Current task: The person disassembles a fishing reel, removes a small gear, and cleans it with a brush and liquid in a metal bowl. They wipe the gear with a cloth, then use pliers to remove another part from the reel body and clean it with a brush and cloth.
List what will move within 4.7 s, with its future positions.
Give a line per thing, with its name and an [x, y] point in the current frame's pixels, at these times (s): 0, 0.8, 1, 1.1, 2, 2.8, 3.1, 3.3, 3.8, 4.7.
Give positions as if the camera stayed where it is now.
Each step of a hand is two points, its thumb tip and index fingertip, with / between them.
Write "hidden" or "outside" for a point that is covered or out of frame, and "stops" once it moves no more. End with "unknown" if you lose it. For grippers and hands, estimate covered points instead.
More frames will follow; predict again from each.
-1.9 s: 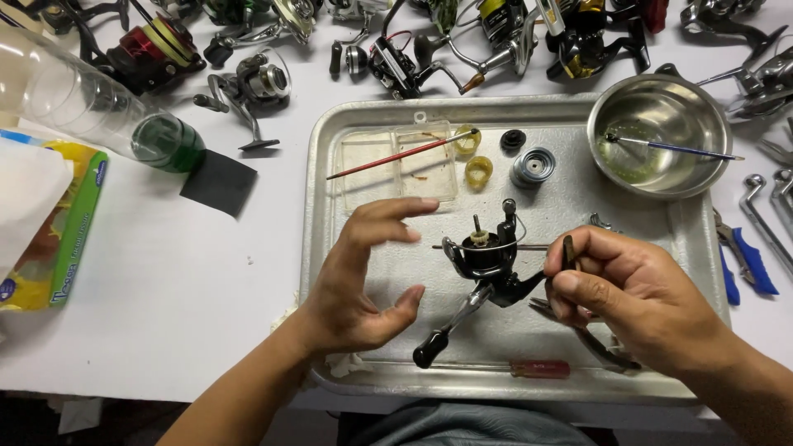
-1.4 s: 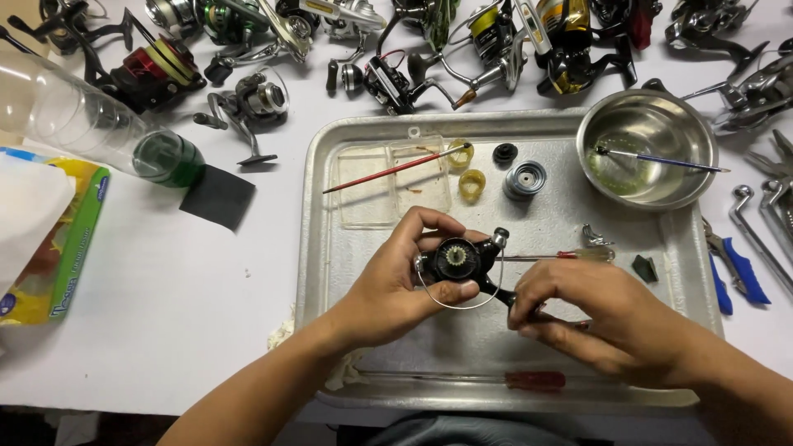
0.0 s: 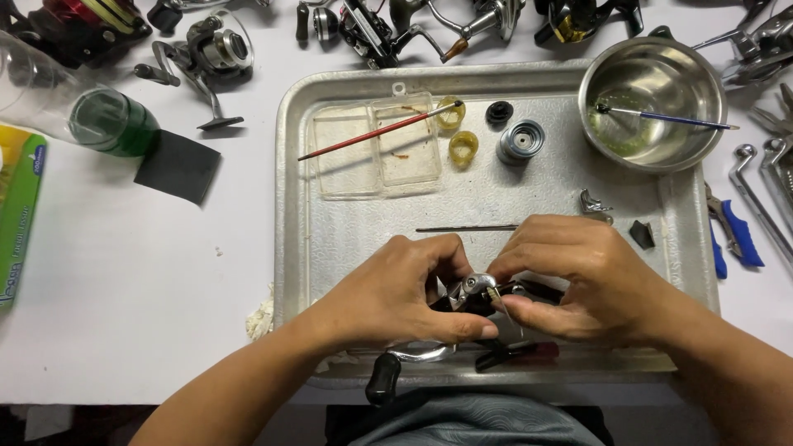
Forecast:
small cream-colored gear: [494, 295] [518, 275] [521, 266] [521, 264] [538, 232] [547, 199] [538, 188] [518, 198] [527, 199] [527, 235]
left hand: [494, 336]/[459, 294] [473, 326]/[440, 295] [473, 327]/[445, 295] [472, 325]/[446, 294] [468, 322]/[447, 291] [468, 322]/[447, 289] [469, 318]/[443, 282] [469, 320]/[452, 288] [468, 325]/[459, 298] [471, 326]/[467, 296]
right hand: [492, 299]/[490, 280] [511, 284]/[516, 274] [514, 278]/[517, 264] [515, 277]/[518, 262] [536, 249]/[533, 224] [547, 208]/[551, 189] [535, 198]/[541, 185] [519, 207]/[520, 188] [534, 209]/[515, 202] [524, 250]/[524, 228]

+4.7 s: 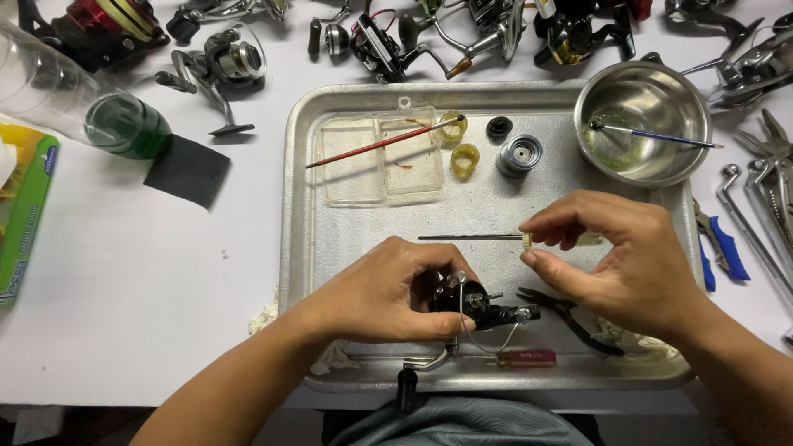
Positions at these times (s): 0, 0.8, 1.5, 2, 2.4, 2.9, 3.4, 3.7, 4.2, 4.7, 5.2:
small cream-colored gear: [527, 242] [534, 224] [526, 208] [526, 204] [523, 213] [519, 215] [516, 210] [516, 210] [521, 216] [567, 205] [613, 167]
left hand: [474, 327]/[469, 299] [464, 314]/[472, 287] [461, 315]/[468, 283] [458, 328]/[474, 294] [457, 331]/[480, 281] [455, 334]/[475, 284] [447, 330]/[479, 290] [459, 332]/[470, 284] [469, 342]/[488, 245] [527, 210]/[537, 185] [617, 183]/[616, 153]
right hand: [524, 256]/[525, 235] [536, 227]/[536, 221] [525, 221]/[531, 203] [523, 219]/[529, 195] [523, 224]/[528, 205] [518, 224]/[524, 207] [518, 219]/[521, 202] [518, 218]/[521, 202] [523, 228]/[526, 205] [561, 213]/[572, 195] [649, 178]/[657, 139]

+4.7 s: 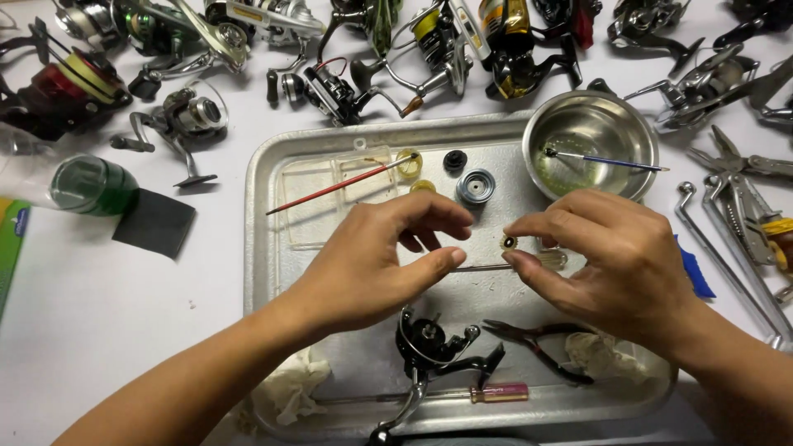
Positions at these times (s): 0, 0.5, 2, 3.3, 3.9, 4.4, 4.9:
small cream-colored gear: [509, 242] [551, 203] [594, 140] [594, 139] [588, 151] [556, 157] [533, 163]
blue-handled small brush: [606, 161] [606, 161] [714, 136] [678, 143] [708, 137] [645, 134] [632, 163]
round stainless steel bowl: [591, 151] [591, 151] [591, 151] [591, 151] [591, 151] [591, 151] [578, 176]
left hand: [462, 254]/[474, 227] [554, 219]/[554, 187] [581, 145]/[602, 100] [587, 152]/[608, 127] [582, 161]/[603, 135] [550, 164]/[561, 153] [537, 171]/[553, 160]
right hand: [505, 250]/[513, 232] [588, 210]/[592, 171] [711, 130]/[724, 127] [657, 144]/[674, 137] [688, 130]/[716, 129] [632, 139]/[648, 130] [620, 164]/[636, 158]

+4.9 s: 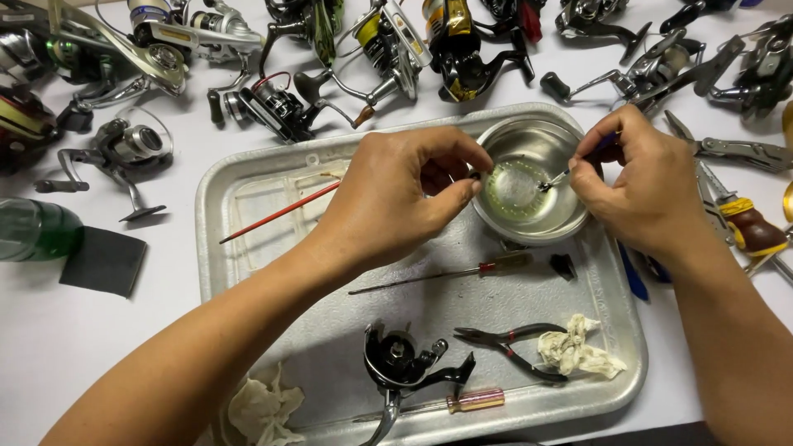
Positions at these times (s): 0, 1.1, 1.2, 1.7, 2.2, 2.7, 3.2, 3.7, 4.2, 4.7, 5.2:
small cream-colored gear: [475, 176] [463, 236] hidden hidden hidden hidden [507, 231] [508, 230] [512, 226] [515, 221] [519, 216]
blue-handled small brush: [582, 161] [589, 153] [585, 156] [567, 169] [541, 214] [584, 229] [587, 245] [591, 229] [591, 209] [581, 205] [583, 230]
round stainless steel bowl: [533, 176] [531, 183] [530, 191] [518, 211] [516, 211] [522, 210] stops
left hand: [480, 184]/[494, 172] [459, 241]/[462, 236] [472, 231]/[470, 226] [503, 207]/[508, 194] [497, 212]/[503, 201] [504, 234]/[512, 204] [507, 242]/[515, 213] [505, 237]/[516, 215] [494, 232]/[525, 203] [502, 228]/[521, 203] [507, 219]/[527, 209]
right hand: [572, 162]/[586, 154] [566, 158]/[591, 144] [563, 166]/[585, 150] [546, 177]/[563, 164] [516, 239]/[522, 215] [559, 235]/[593, 232] [547, 245]/[578, 243] [565, 227]/[600, 230] [570, 206]/[598, 206] [550, 213]/[572, 202] [551, 230]/[586, 229]

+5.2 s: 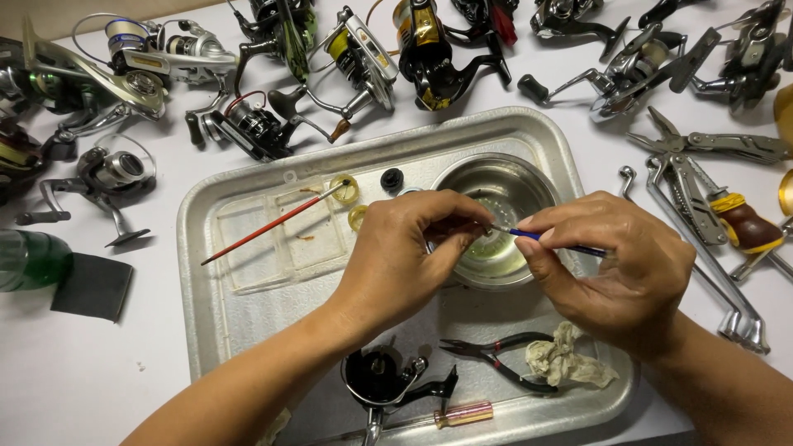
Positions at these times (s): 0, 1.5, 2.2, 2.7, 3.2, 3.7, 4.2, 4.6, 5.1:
blue-handled small brush: [549, 240] [553, 244] [556, 250] [574, 233] [575, 215] [559, 227] [581, 241] [558, 250] [566, 241]
left hand: [476, 231]/[494, 221] [484, 243]/[473, 227] [482, 243]/[474, 230] [477, 246]/[479, 214] [470, 245]/[485, 206] [466, 236]/[475, 206] [471, 239]/[478, 211] [480, 241]/[479, 219] [476, 251]/[487, 222]
right hand: [519, 241]/[551, 240] [520, 249]/[552, 249] [519, 245]/[551, 248] [548, 235]/[581, 234] [551, 213]/[577, 207] [527, 236]/[541, 226] [551, 235]/[593, 242] [528, 248]/[552, 249] [534, 233]/[559, 236]

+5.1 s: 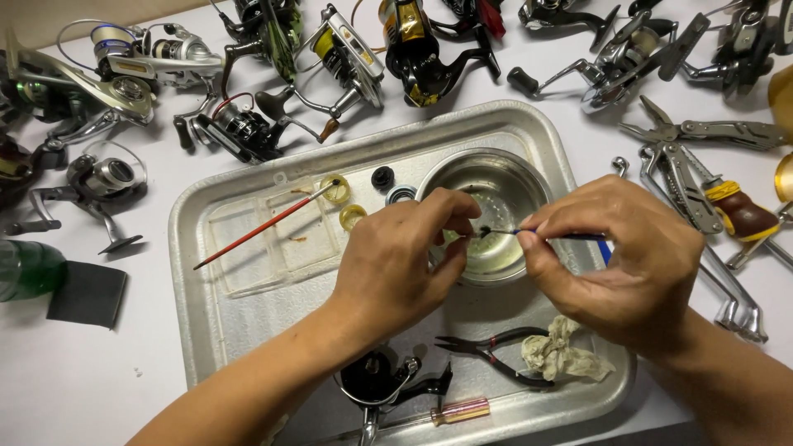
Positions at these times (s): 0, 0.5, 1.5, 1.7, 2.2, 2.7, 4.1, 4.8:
small cream-colored gear: [473, 234] [478, 229] [457, 224] [454, 231] [464, 236] [481, 236] [476, 234] [477, 228]
blue-handled small brush: [551, 234] [558, 225] [534, 230] [544, 220] [569, 218] [557, 226] [578, 212] [530, 218]
left hand: [464, 246]/[473, 217] [461, 245]/[476, 219] [451, 236]/[469, 215] [456, 240]/[470, 224] [459, 244]/[465, 227] [476, 243]/[473, 228] [472, 239]/[469, 221] [465, 237]/[469, 218]
right hand: [519, 227]/[544, 229] [529, 225]/[555, 221] [513, 243]/[512, 231] [522, 235]/[524, 223] [542, 219]/[567, 212] [531, 225]/[559, 223] [555, 214]/[588, 211] [513, 229]/[527, 214]

